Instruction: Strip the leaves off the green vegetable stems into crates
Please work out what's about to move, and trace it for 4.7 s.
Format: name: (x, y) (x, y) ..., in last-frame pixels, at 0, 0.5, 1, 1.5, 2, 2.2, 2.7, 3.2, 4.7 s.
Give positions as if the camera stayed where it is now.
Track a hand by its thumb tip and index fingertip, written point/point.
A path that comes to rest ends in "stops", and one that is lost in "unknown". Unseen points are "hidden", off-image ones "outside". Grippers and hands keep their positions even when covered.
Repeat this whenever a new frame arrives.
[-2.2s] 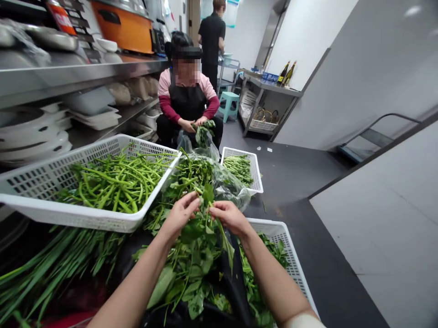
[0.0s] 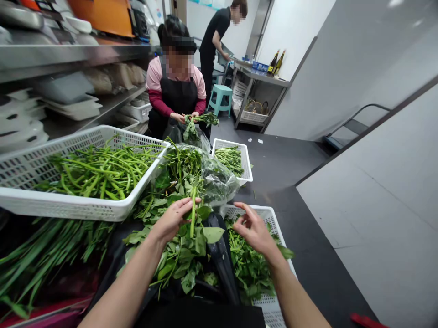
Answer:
water spinach stem: (194, 210) (175, 213) (159, 238) (139, 217) (83, 170) (66, 155) hidden hidden hidden
water spinach stem: hidden hidden hidden hidden hidden hidden (181, 195) (180, 199) (190, 219)
left hand: (198, 203)/(200, 202) (183, 229)/(182, 217) (171, 224)/(169, 234) (148, 220)/(147, 228) unknown
right hand: (229, 226)/(230, 211) (194, 209)/(196, 213) unknown

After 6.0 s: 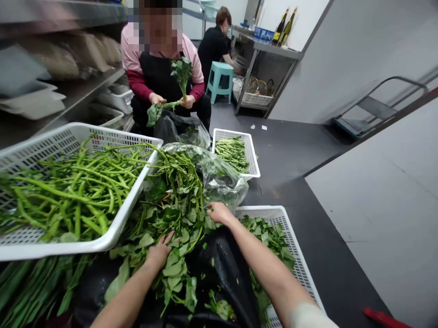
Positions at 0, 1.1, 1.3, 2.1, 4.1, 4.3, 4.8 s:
water spinach stem: hidden (148, 237) (132, 243) (154, 233) (135, 266) (170, 260) (148, 293)
right hand: (210, 212)/(208, 209) (206, 249)/(198, 230) (224, 240)/(219, 242) (172, 277)/(175, 284) (172, 249)/(181, 213) (172, 268)/(174, 223) (195, 203)/(199, 209)

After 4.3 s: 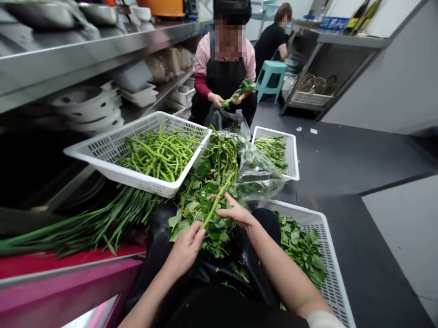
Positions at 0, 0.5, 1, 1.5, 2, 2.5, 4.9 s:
water spinach stem: (211, 212) (194, 228) (188, 219) (195, 218) (151, 143) (164, 145) hidden
left hand: (203, 230)/(202, 238) (192, 237)/(191, 248) (189, 228)/(183, 243) (181, 237)/(185, 235) (161, 153)/(144, 147) (206, 186)/(206, 185) unknown
right hand: (215, 213)/(217, 187) (235, 177)/(236, 184) (202, 212)/(205, 216) (211, 191)/(215, 199) (214, 212)/(214, 199) (217, 185)/(217, 185) (280, 225)/(279, 208)

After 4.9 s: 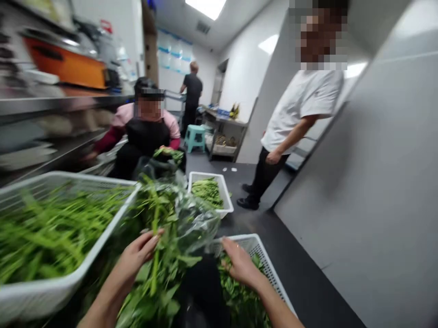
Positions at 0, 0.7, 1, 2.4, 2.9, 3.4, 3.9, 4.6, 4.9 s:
water spinach stem: hidden hidden (146, 262) (133, 308) (54, 274) hidden hidden hidden hidden
water spinach stem: hidden hidden hidden hidden hidden hidden (148, 212) (145, 247) (140, 253)

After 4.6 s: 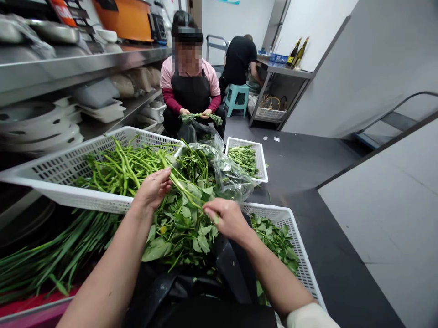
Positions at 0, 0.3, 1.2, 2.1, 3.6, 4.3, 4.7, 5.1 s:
water spinach stem: (186, 191) (183, 195) (191, 199) (198, 205) (206, 204) (208, 205) (212, 210) (207, 226)
left hand: (175, 170)/(171, 174) (177, 173)/(173, 177) (179, 187)/(180, 190) (178, 195)/(181, 203) (189, 191)/(184, 199) (188, 203)/(185, 213) (191, 213)/(187, 221) (184, 191)/(186, 198)
right hand: (209, 210)/(203, 210) (195, 216)/(194, 220) (227, 196)/(229, 207) (206, 219)/(215, 226) (222, 221)/(230, 230) (216, 215)/(220, 225) (217, 220)/(224, 230) (216, 247)/(225, 252)

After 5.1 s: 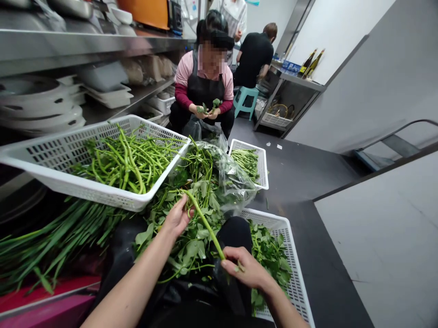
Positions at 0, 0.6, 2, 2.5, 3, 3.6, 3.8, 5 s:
water spinach stem: (211, 232) (212, 220) hidden hidden hidden hidden hidden hidden
water spinach stem: hidden hidden hidden (199, 191) (197, 163) (191, 199) (194, 204) (208, 199)
left hand: (189, 192)/(191, 199) (199, 211)/(191, 219) (165, 218)/(166, 227) (176, 219)/(179, 219) (203, 176)/(200, 173) (179, 166)/(179, 169) (183, 170)/(184, 171) (218, 204)/(212, 211)
right hand: (220, 257)/(228, 263) (209, 219)/(213, 226) (203, 165)/(205, 166) (197, 187)/(200, 183) (189, 152)/(194, 153) (217, 208)/(213, 205) (208, 221)/(201, 228) (274, 236)/(276, 248)

